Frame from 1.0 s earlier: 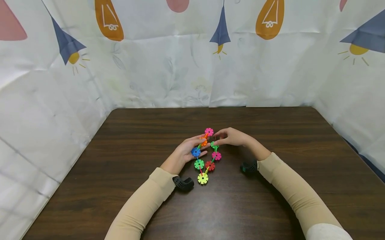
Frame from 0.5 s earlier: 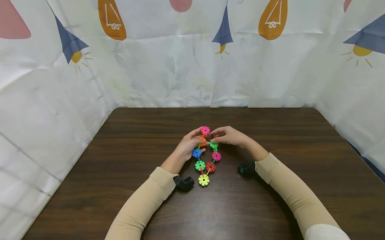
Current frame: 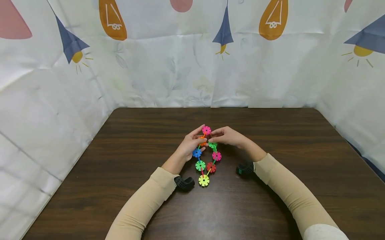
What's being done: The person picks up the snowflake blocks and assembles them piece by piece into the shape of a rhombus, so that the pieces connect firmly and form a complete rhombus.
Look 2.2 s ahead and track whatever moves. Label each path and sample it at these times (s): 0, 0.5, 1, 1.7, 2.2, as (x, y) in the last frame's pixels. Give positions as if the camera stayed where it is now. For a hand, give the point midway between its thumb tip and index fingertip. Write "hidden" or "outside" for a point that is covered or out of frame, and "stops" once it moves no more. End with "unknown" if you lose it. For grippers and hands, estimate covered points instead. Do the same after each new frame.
right hand: (204, 138) (202, 140) (202, 140) (202, 139) (210, 148)

